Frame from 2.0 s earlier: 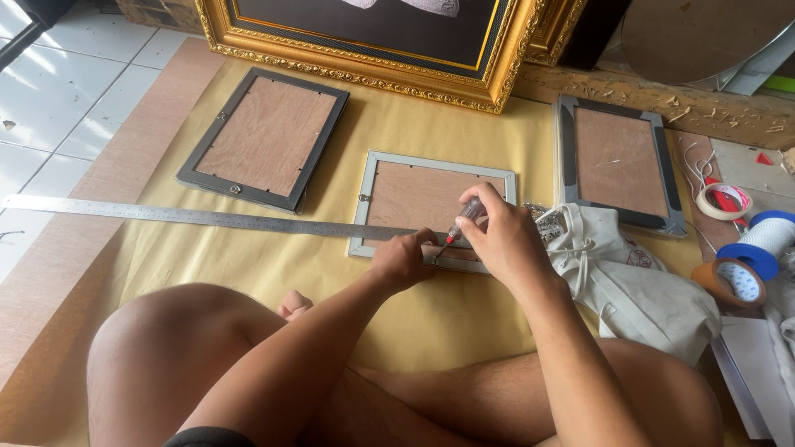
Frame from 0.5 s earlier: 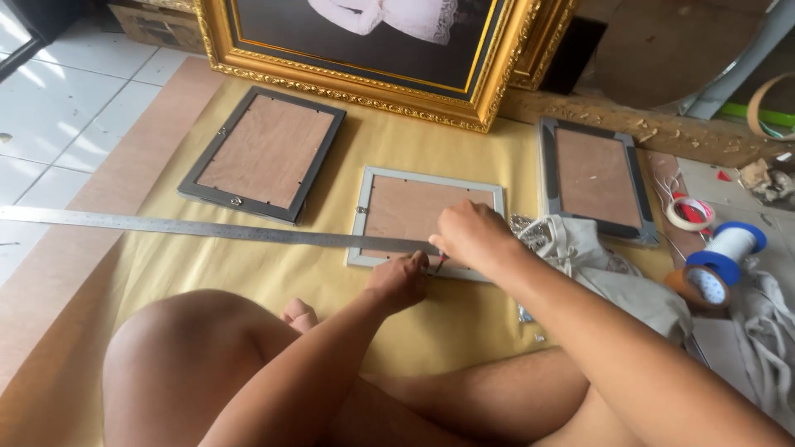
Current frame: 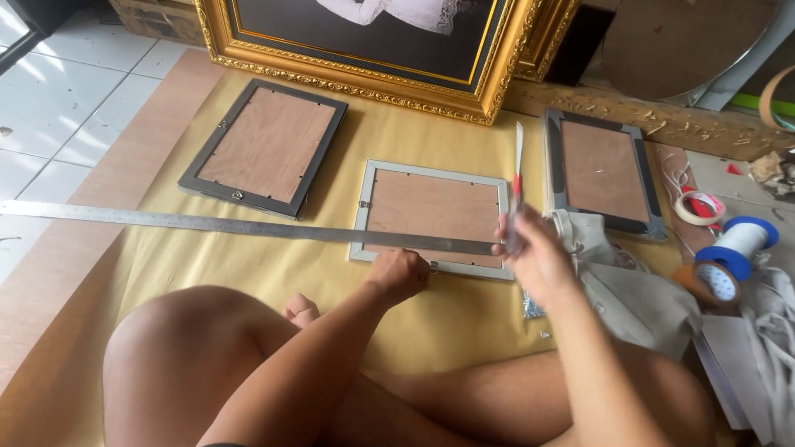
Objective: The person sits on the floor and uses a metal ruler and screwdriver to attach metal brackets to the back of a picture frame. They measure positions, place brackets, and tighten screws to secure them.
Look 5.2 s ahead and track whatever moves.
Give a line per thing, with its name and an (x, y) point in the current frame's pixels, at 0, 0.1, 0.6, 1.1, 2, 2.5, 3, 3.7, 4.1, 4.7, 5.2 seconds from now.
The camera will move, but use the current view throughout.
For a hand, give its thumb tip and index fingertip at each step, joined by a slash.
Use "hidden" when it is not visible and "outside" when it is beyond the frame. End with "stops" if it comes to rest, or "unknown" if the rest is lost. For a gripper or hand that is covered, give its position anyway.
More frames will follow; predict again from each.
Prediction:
screwdriver with clear and red handle: (517, 192) (511, 228) (475, 230) (472, 233) (468, 235) (468, 234) (465, 234) (466, 231) (478, 235) (461, 223) (460, 223)
small silver screw: hidden hidden hidden (444, 239) (437, 245) (437, 249) (439, 247) (435, 251) stops
left hand: (419, 280)/(419, 285) (418, 275)/(418, 284) (439, 257)/(439, 249) (442, 237)/(440, 236) (436, 248)/(423, 238) (433, 257)/(434, 249) (436, 255)/(436, 243) (434, 254)/(432, 250) stops
right hand: (512, 216)/(510, 205) (493, 252)/(498, 235) (448, 243)/(450, 238) (447, 241)/(445, 237) (447, 252)/(444, 246) (447, 249)/(445, 243) (443, 251)/(443, 244) (458, 257)/(461, 240) (486, 229)/(498, 204) (471, 207)/(484, 190) (469, 208)/(482, 190)

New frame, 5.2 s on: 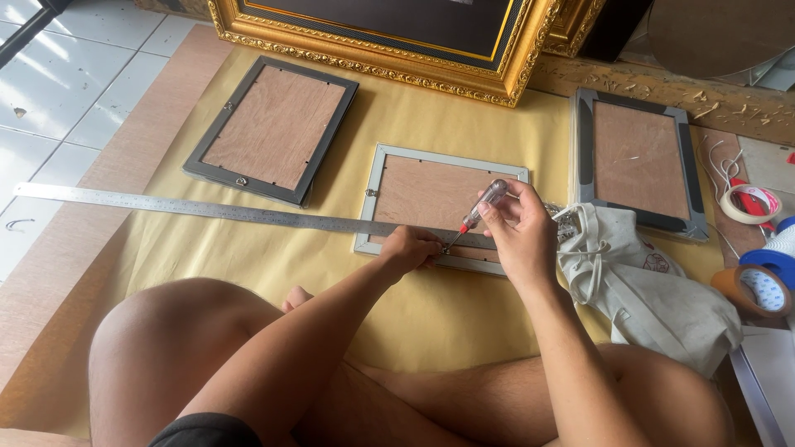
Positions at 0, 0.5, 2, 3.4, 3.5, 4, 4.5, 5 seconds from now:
screwdriver with clear and red handle: (471, 220) (472, 221) (468, 225) (460, 235) (458, 240) stops
left hand: (437, 247)/(440, 243) (438, 248)/(442, 244) (438, 250)/(442, 243) (441, 274)/(430, 265) (439, 280)/(431, 266) (428, 284)/(428, 257) (423, 298)/(441, 265) (430, 302)/(448, 274)
right hand: (480, 203)/(496, 184) (483, 202)/(499, 182) (481, 209)/(488, 181) (460, 208)/(475, 213) (456, 214)/(479, 213) (454, 223)/(465, 243) (459, 220)/(461, 236) (456, 229)/(451, 230)

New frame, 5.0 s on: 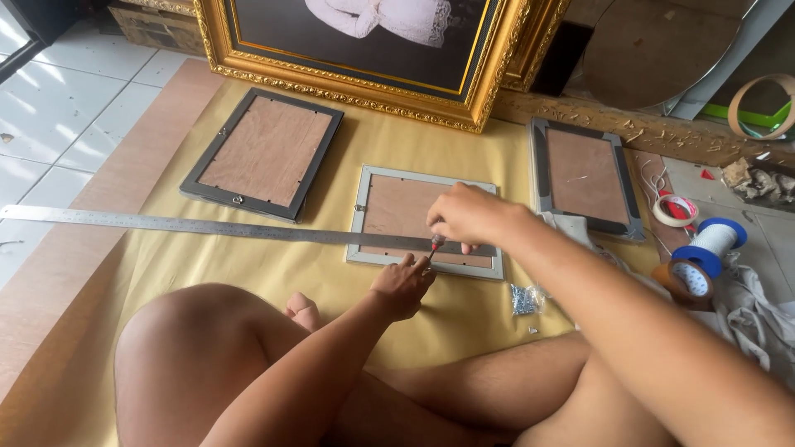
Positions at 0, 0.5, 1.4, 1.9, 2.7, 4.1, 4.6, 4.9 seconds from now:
right hand: (437, 229)/(432, 232) (450, 230)/(435, 230) (451, 229)/(458, 230) (447, 218)/(460, 226) (455, 239)/(440, 242) (430, 231)/(439, 237) (426, 236)/(429, 238) (436, 233)/(442, 222)

